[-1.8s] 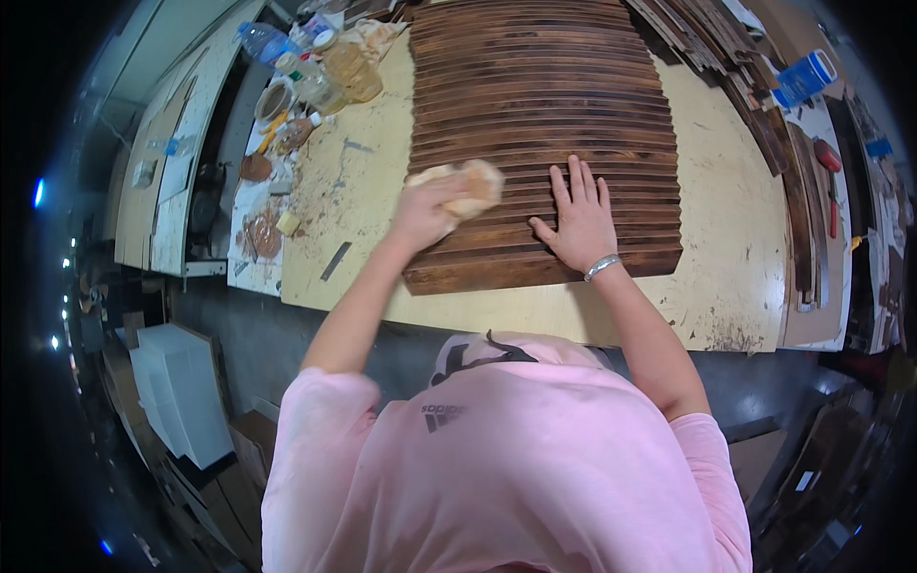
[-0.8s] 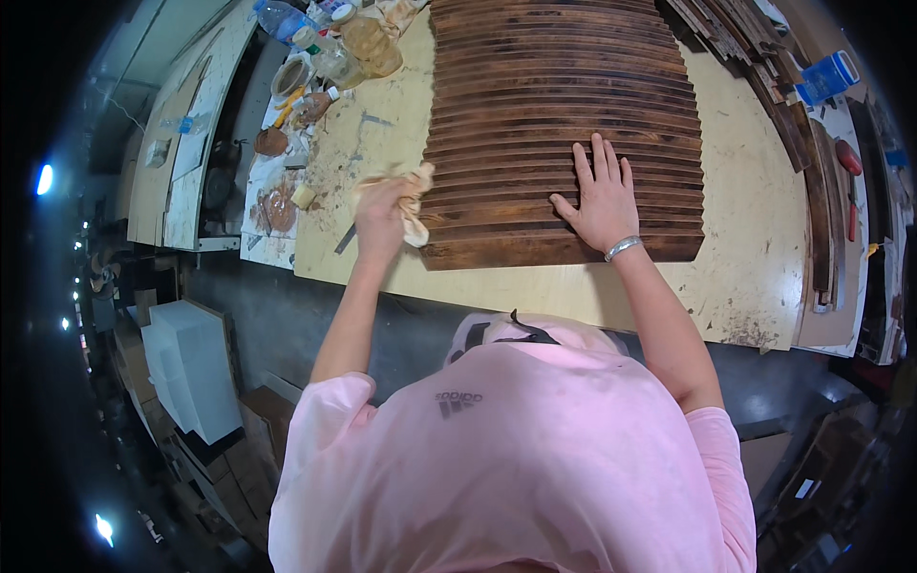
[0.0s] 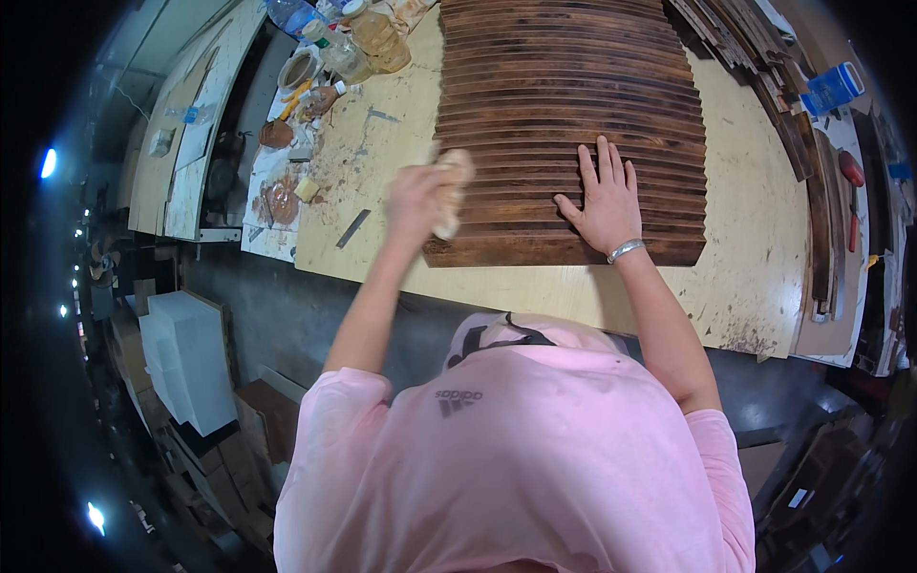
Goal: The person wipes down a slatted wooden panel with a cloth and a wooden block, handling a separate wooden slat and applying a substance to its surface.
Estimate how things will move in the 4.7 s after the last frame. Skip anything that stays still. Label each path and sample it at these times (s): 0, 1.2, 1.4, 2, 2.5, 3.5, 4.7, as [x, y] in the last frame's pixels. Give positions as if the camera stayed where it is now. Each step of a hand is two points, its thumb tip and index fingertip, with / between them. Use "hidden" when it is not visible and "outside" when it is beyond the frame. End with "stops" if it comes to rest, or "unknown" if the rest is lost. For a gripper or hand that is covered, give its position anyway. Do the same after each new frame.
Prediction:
stained cream cloth: [450, 186] [471, 205] [477, 212] [511, 170] [691, 160] [698, 132] [468, 151]
left hand: [451, 191]/[459, 179] [463, 229]/[468, 213] [476, 250]/[493, 237] [522, 260]/[499, 184] [517, 270]/[500, 195] [517, 274]/[503, 200] [490, 132]/[496, 105]

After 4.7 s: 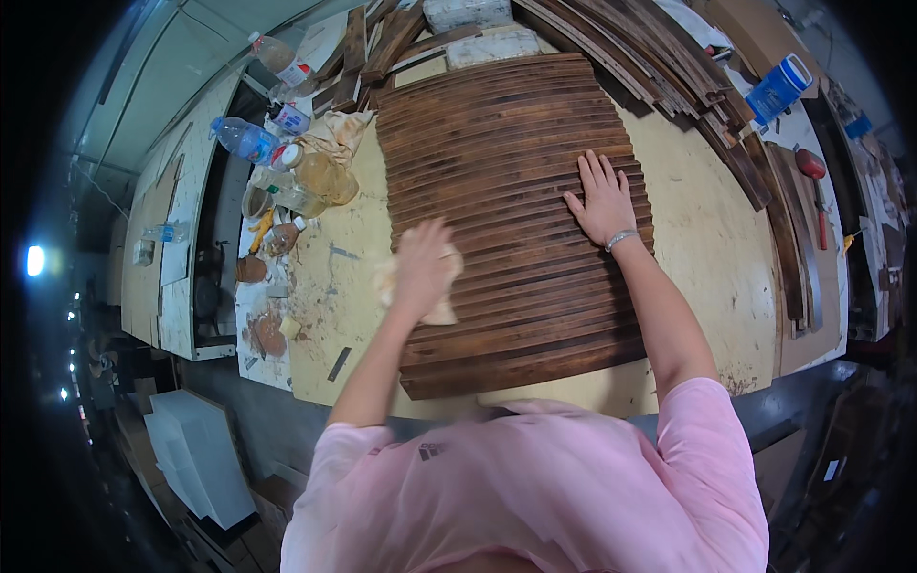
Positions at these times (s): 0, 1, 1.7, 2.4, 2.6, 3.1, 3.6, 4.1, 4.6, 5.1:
stained cream cloth: [427, 279] [471, 209] [425, 221] [480, 218] [415, 227] [488, 217] [429, 221] [382, 224] [367, 282] [487, 251]
left hand: [443, 256]/[445, 227] [492, 228]/[498, 198] [440, 227]/[442, 205] [503, 224]/[493, 187] [424, 231]/[416, 200] [512, 216]/[505, 194] [457, 209]/[441, 187] [398, 219]/[397, 209] [380, 278]/[370, 259] [509, 252]/[508, 218]

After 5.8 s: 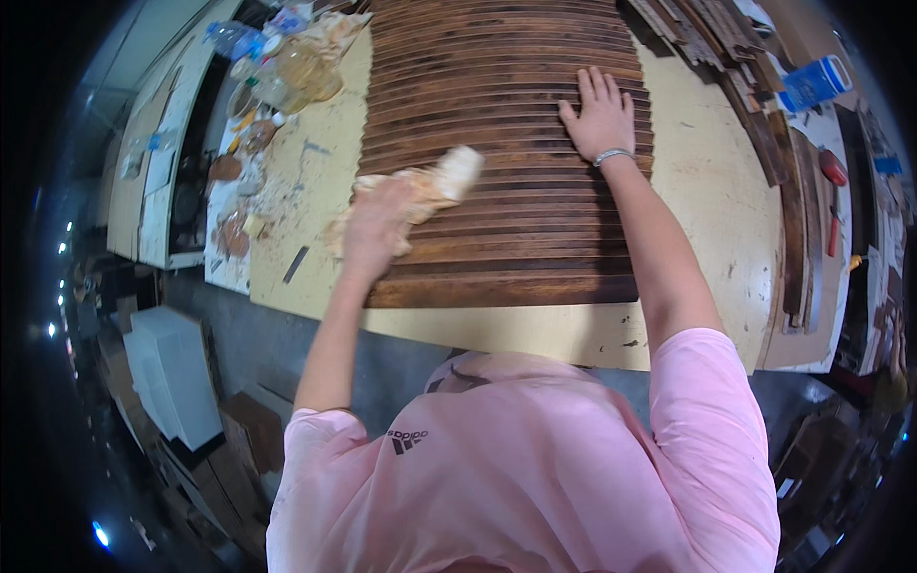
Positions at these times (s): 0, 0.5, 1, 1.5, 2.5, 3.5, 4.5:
stained cream cloth: [413, 195] [464, 224] [315, 198] [301, 206] stops
stack of dark wooden slats: [504, 132] [504, 132] [504, 132] [502, 121] [525, 157] [527, 207] [516, 191]
left hand: [400, 215]/[414, 187] [434, 275]/[460, 241] [318, 181]/[295, 157] [450, 44]/[442, 23] [462, 38]/[436, 53] [394, 181]/[372, 201] [515, 330]/[532, 336]
right hand: [563, 102]/[586, 68] [560, 102]/[582, 68] [494, 309]/[464, 254] [522, 287]/[489, 243] [562, 300]/[601, 295] [650, 212]/[664, 208] [491, 90]/[525, 59]

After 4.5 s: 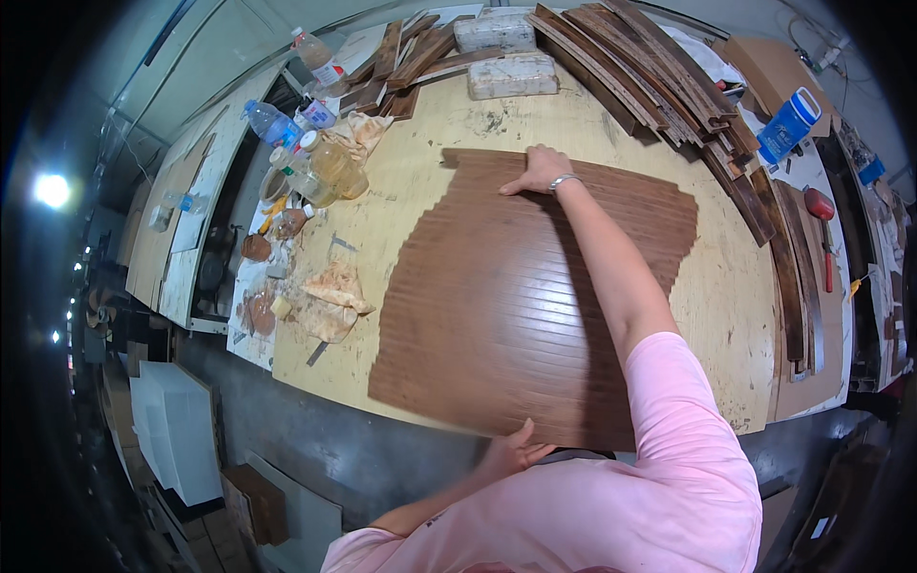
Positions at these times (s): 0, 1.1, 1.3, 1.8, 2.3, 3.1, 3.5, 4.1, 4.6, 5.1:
stack of dark wooden slats: [527, 289] [525, 255] [525, 254] [520, 249] [515, 239] [512, 221] stops
left hand: [529, 417]/[545, 422] [434, 194]/[432, 182] [420, 156]/[407, 145] [425, 145]/[420, 143] [414, 132]/[405, 133] [409, 107]/[397, 101] [401, 174]/[389, 172] [419, 193]/[397, 170] [412, 189]/[393, 162] [406, 211]/[383, 187]
right hand: [502, 195]/[531, 163] [607, 143]/[618, 128] [622, 147]/[624, 131] [608, 141]/[616, 124] [594, 128]/[602, 116] [582, 100]/[593, 91] [603, 133]/[616, 123] [612, 149]/[613, 147] [607, 142]/[616, 135] [635, 157]/[644, 146]

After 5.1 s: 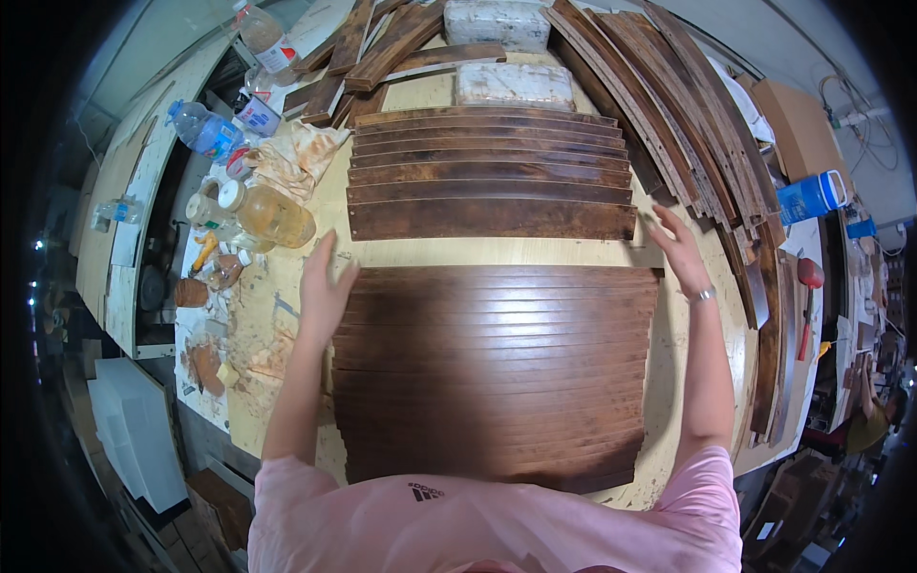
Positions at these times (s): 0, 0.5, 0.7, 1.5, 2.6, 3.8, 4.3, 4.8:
stack of dark wooden slats: [496, 286] [492, 299] [491, 299] [492, 305] [488, 315] [490, 290] [493, 294] [494, 311]
left hand: [363, 269]/[333, 232] [402, 258]/[376, 207] [394, 253]/[372, 205] [415, 352]/[391, 293] [409, 425]/[389, 385] [333, 229]/[353, 226] [325, 257]/[337, 243] [322, 326]/[331, 302]
right hand: [649, 226]/[657, 205] [614, 225]/[642, 198] [616, 224]/[642, 197] [610, 313]/[646, 275] [602, 400]/[644, 354] [647, 228]/[633, 215] [663, 258]/[641, 239] [640, 337]/[634, 308]

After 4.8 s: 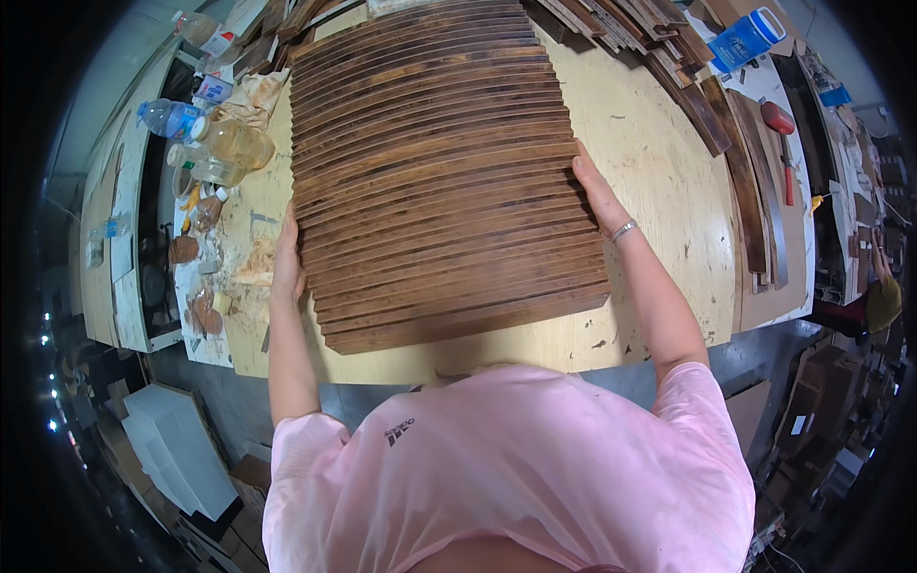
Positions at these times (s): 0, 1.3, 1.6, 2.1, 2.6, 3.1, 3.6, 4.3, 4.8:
small yellow and brown sponge block: [213, 321] [213, 321] [213, 321] [213, 321] [213, 321] [219, 311] [224, 301] [356, 283] [528, 279]
left hand: [287, 216]/[296, 204] [332, 269]/[311, 265] [336, 271]/[314, 262] [332, 241]/[326, 236] [333, 232]/[334, 231] [238, 285]/[230, 279] [237, 297]/[224, 288] [347, 268]/[359, 241] [501, 272]/[507, 239]
right hand: [577, 155]/[576, 143] [496, 254]/[506, 200] [505, 249]/[510, 198] [488, 277]/[489, 228] [501, 273]/[492, 228] [507, 273]/[498, 228] [503, 275]/[492, 230] [480, 286]/[494, 232] [554, 302]/[594, 242]

